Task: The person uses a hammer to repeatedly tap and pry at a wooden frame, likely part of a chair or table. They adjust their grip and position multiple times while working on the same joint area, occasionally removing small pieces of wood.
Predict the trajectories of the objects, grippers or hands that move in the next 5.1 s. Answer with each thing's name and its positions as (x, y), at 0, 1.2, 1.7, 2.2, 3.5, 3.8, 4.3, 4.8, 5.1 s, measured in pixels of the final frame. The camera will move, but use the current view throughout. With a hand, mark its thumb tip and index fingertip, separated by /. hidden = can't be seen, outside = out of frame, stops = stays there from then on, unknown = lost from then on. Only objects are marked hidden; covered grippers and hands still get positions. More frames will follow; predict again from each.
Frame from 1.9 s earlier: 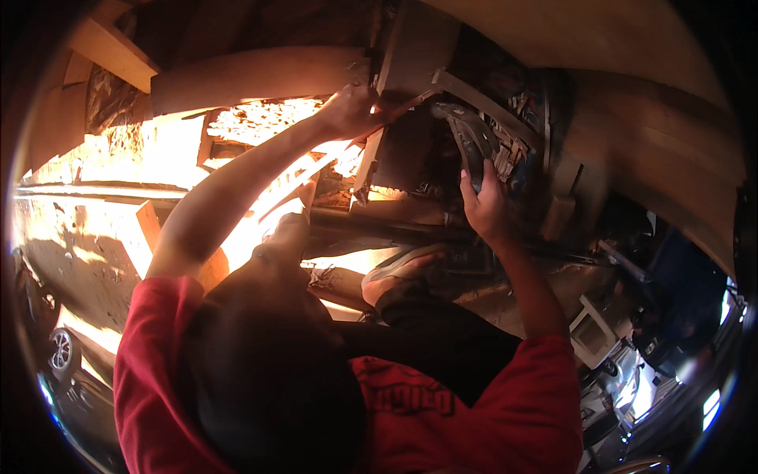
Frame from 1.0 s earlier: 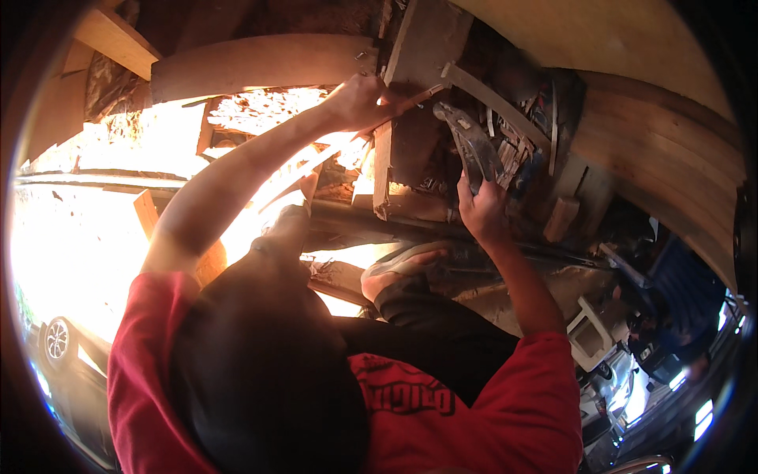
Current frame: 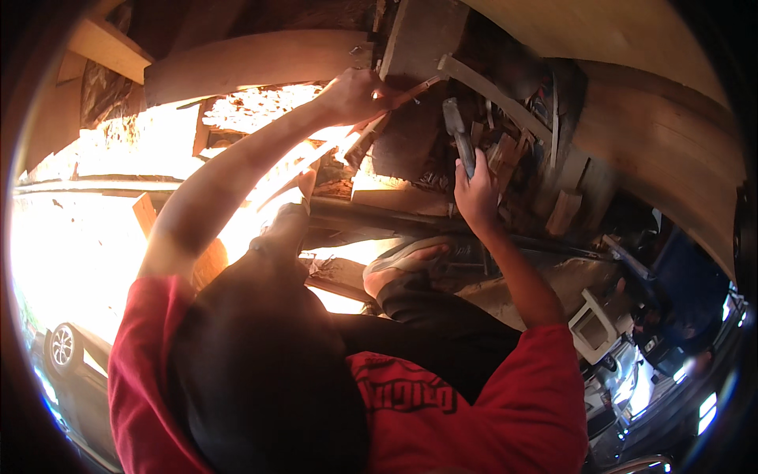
claw hammer: (464, 147) (478, 219) (478, 219) (452, 163) (605, 399) (599, 423) (617, 374) (624, 337) (483, 130)
T-shaped wooden frame piece: (379, 114) (391, 137) (390, 139) (357, 110) outside outside outside (368, 460) (247, 7)
small metal nail: (417, 101) hidden hidden hidden hidden hidden outside (636, 409) hidden
left hand: (393, 104)/(397, 99) (408, 119)/(417, 131) (413, 119)/(414, 131) (385, 96)/(391, 100) unknown
right hand: (458, 164)/(471, 150) (448, 120)/(448, 111) (454, 128)/(457, 107) (439, 173)/(455, 164) (523, 331)/(556, 299) (538, 355)/(571, 329) (536, 327)/(557, 298) (550, 283)/(572, 249) (464, 129)/(479, 127)

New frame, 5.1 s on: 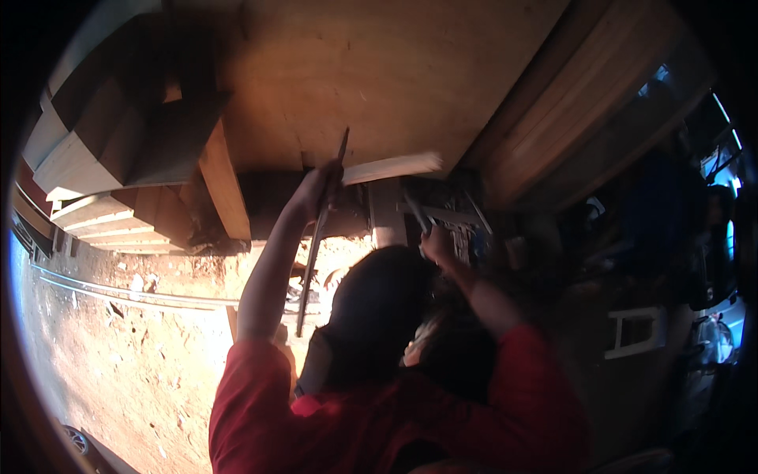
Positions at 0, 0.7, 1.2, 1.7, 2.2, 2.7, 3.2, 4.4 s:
claw hammer: (424, 223) (419, 275) stops
T-shaped wooden frame piece: (335, 180) (369, 228) (371, 233) (370, 240) (372, 230) (371, 238) (357, 240) (364, 241)
left hand: (337, 163)/(341, 176) (376, 214)/(387, 229) (381, 224)/(389, 236) (380, 233)/(373, 231) (374, 225)/(376, 232) (349, 228)/(347, 225) (389, 242)/(395, 229) (344, 230)/(336, 209)
right hand: (421, 234)/(430, 231) (391, 216)/(387, 201) (391, 224)/(390, 219) (386, 230)/(386, 225) (398, 215)/(398, 207) (393, 230)/(392, 219) (392, 233)/(390, 222) (388, 232)/(387, 223)

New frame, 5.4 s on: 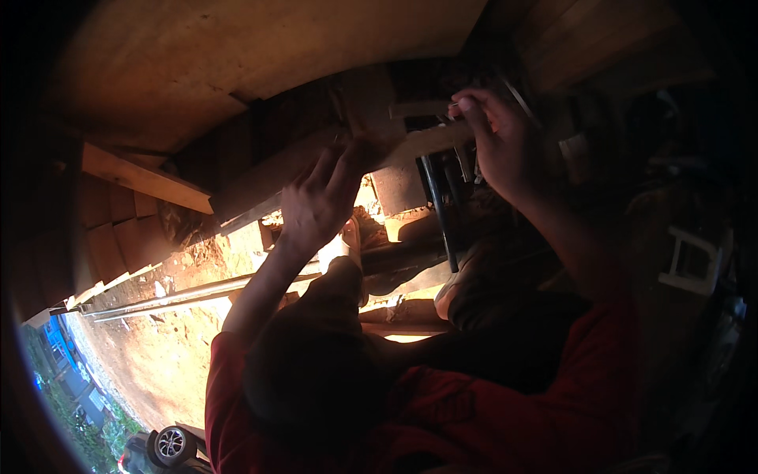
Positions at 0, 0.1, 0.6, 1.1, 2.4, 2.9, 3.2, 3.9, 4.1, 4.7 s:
T-shaped wooden frame piece: (373, 154) (379, 152) (366, 149) (314, 253) (386, 83) (420, 13) outside (375, 81) (373, 79) (376, 66)
small metal nail: (452, 104) (461, 100) (480, 76) hidden hidden hidden hidden hidden hidden hidden
left hand: (354, 166)/(362, 136) (358, 162)/(371, 128) (337, 164)/(347, 132) (264, 245)/(293, 249) (342, 108)/(331, 33) (395, 96)/(349, 7) (388, 81)/outside (279, 101)/(355, 142) (290, 112)/(358, 193) (304, 85)/(350, 147)
right hand: (463, 100)/(454, 94) (465, 98)/(455, 92) (488, 75)/(472, 72) (436, 107)/(419, 55) (504, 137)/(452, 187) (483, 139)/(465, 161) (481, 159)/(478, 159) (448, 167)/(483, 122) (447, 159)/(483, 113) (466, 157)/(502, 103)

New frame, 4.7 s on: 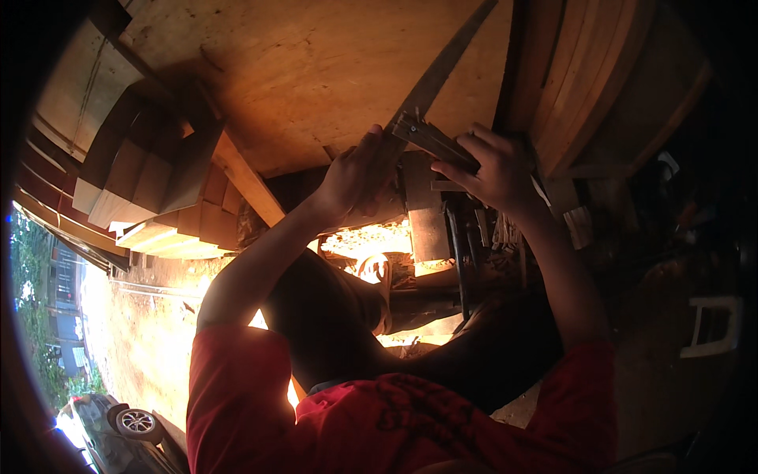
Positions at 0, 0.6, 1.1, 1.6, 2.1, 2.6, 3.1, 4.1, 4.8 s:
T-shaped wooden frame piece: (405, 127) (373, 96) (375, 96) (375, 97) (375, 106) (383, 121) (394, 106) (425, 222) (411, 240)
left hand: (377, 131)/(393, 167) (346, 113)/(363, 152) (351, 119)/(381, 149) (354, 128)/(380, 140) (335, 128)/(381, 139) (350, 142)/(396, 154) (366, 121)/(399, 145) (405, 212)/(411, 223) (424, 233)/(426, 219)
right hand: (439, 165)/(458, 143) (411, 168)/(405, 159) (399, 162)/(405, 152) (399, 160)/(403, 154) (412, 172)/(405, 167) (404, 182)/(406, 177) (395, 166)/(398, 145) (455, 227)/(452, 218) (420, 262)/(430, 253)

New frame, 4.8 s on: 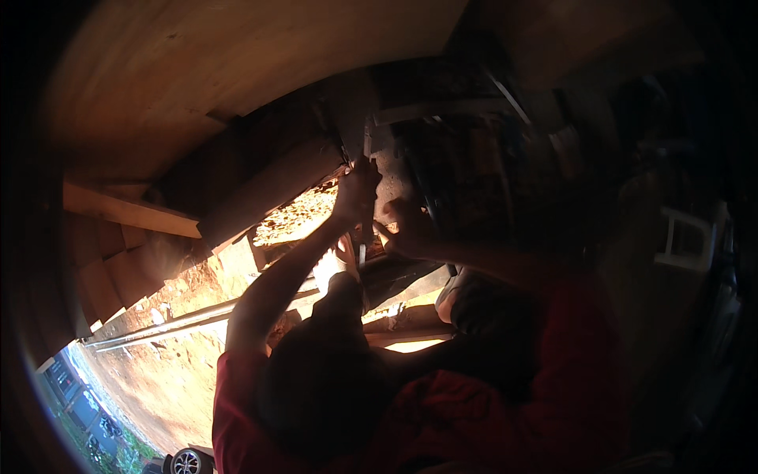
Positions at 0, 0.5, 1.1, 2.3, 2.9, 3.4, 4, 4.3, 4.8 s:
claw hammer: (426, 207) (422, 198) (455, 180) (452, 173) (446, 172) (453, 164) (444, 154) (435, 137) (435, 137)
T-shaped wooden frame piece: (362, 196) (330, 143) (359, 179) (376, 179) stops
left hand: (377, 183)/(374, 162) (345, 141)/(350, 145) (362, 195)/(373, 165) (369, 191)/(367, 172) (370, 187)/(368, 171) (371, 190)/(368, 172) (368, 193)/(368, 168) stops
right hand: (382, 224)/(391, 207) (416, 208)/(431, 187) (455, 196)/(460, 193) (465, 200)/(472, 192) (465, 195)/(470, 186) (463, 192)/(470, 184) (443, 166)/(445, 142) (393, 171)/(388, 153) (388, 151)/(390, 148)

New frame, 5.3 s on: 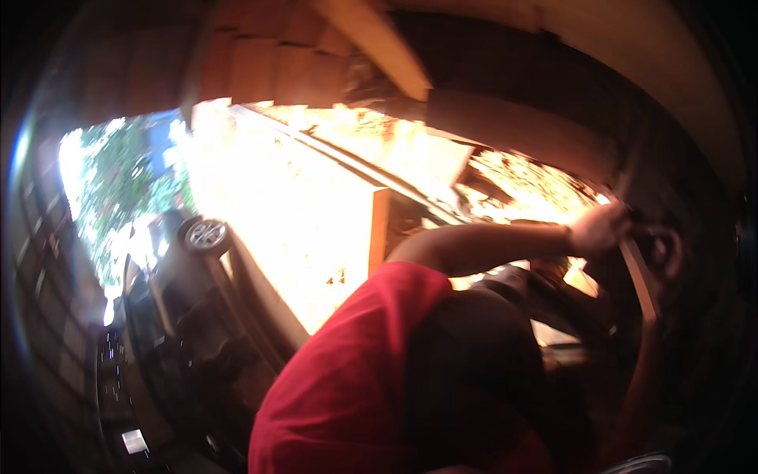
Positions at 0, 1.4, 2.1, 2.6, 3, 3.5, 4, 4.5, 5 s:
claw hammer: hidden (675, 299) (682, 306) (676, 286) (668, 282) (685, 287) stops
T-shaped wooden frame piece: (625, 239) (618, 233) (620, 232) (620, 235) (620, 233) (611, 219) (599, 207) (601, 210) (606, 222)
left hand: (613, 241)/(621, 226) (600, 232)/(607, 221) (610, 230)/(622, 215) (610, 234)/(625, 216) (603, 232)/(628, 215) (599, 227)/(617, 212) (588, 209)/(610, 201) (590, 216)/(608, 200) (594, 223)/(611, 210)
right hand: (660, 243)/(672, 237) (663, 313)/(673, 303) (665, 312)/(673, 309) (665, 298)/(668, 296) (660, 296)/(664, 291) (671, 296)/(679, 294) (644, 279)/(650, 265) (641, 261)/(642, 248) (657, 249)/(659, 239)

